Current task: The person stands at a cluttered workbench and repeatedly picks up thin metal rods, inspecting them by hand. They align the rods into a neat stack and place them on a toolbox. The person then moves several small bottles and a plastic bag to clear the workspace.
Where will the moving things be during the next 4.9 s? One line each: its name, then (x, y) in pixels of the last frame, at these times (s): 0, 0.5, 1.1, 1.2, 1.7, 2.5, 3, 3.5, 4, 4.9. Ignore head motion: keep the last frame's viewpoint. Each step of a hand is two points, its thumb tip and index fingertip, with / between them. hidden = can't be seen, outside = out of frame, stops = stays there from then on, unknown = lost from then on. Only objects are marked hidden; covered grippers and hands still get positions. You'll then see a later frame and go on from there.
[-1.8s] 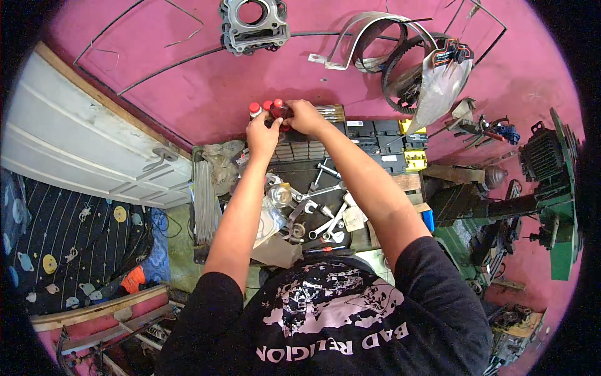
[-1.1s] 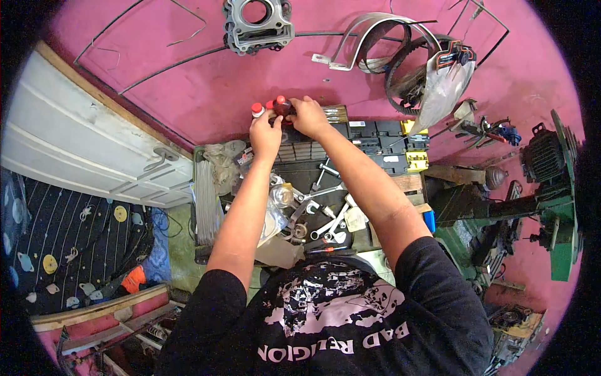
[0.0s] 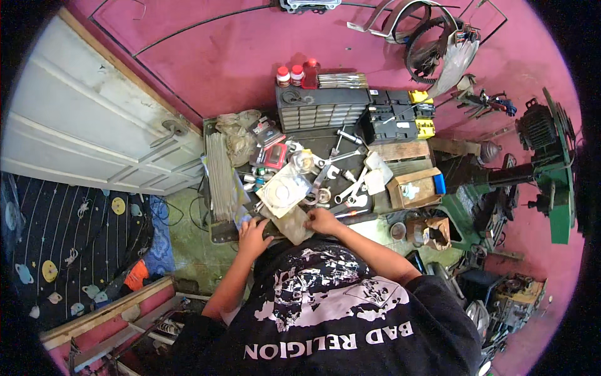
dusty clear plastic bag: (291, 224) (340, 180) (338, 186) (337, 186) (342, 195) (322, 197) (324, 160) (351, 151) stops
blue and yellow printed plastic sleeve: (239, 199) (239, 199) (239, 199) (239, 199) (239, 199) (239, 199) (239, 199) (239, 199) (242, 198) (287, 167)
left hand: (271, 237)/(265, 220) (250, 223)/(242, 203) (228, 211)/(214, 200) (231, 210)/(217, 199) (291, 205)/(286, 190) (289, 205)/(286, 206) (259, 187)/(261, 185) (252, 205)/(243, 201) (249, 188)/(245, 191) (275, 192)/(268, 184)
right hand: (303, 225)/(308, 220) (363, 174)/(365, 171) (368, 187)/(380, 181) (351, 195)/(362, 184) (369, 200)/(378, 207) (356, 195)/(358, 191) (359, 157)/(361, 157) (355, 194)/(365, 188) (320, 209)/(324, 201) (338, 172)/(338, 172)

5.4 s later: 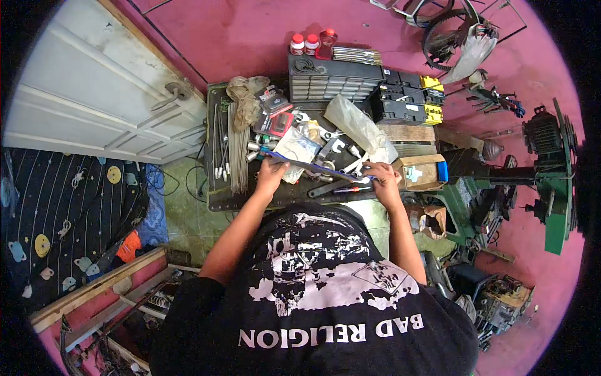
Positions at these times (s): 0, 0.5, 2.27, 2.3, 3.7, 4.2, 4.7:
dusty clear plastic bag: (358, 127) (358, 127) (358, 127) (358, 127) (353, 151) (370, 153) (370, 153)
blue and yellow printed plastic sleeve: (315, 168) (296, 151) (323, 152) (322, 154) (289, 153) (291, 149) (279, 148)
left hand: (286, 163)/(276, 155) (314, 173)/(308, 157) (310, 184)/(305, 184) (311, 186)/(306, 185) (273, 187)/(266, 189) (277, 195)/(268, 199) (271, 195)/(262, 200)
right hand: (373, 179)/(363, 173) (320, 186)/(312, 173) (309, 172)/(313, 165) (310, 173)/(313, 164) (345, 165)/(341, 160) (324, 115)/(323, 110) (321, 113)/(320, 110)

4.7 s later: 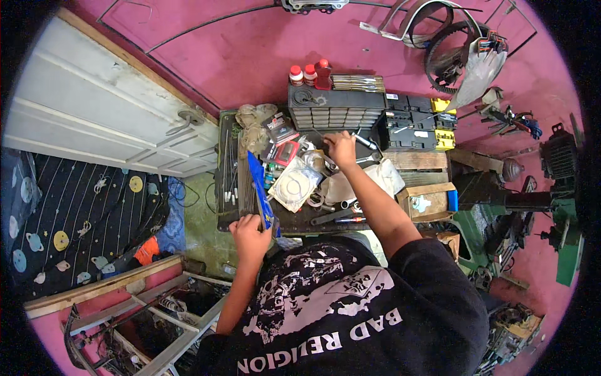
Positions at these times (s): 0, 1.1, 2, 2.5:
blue and yellow printed plastic sleeve: (260, 192) (282, 181) (292, 183) (286, 168)
left hand: (270, 223)/(261, 228) (281, 211)/(274, 211) (282, 208)/(277, 212) (287, 212)/(283, 203)
right hand: (328, 142)/(327, 138) (298, 216)/(299, 197) (299, 198)/(305, 191) (294, 199)/(295, 184)

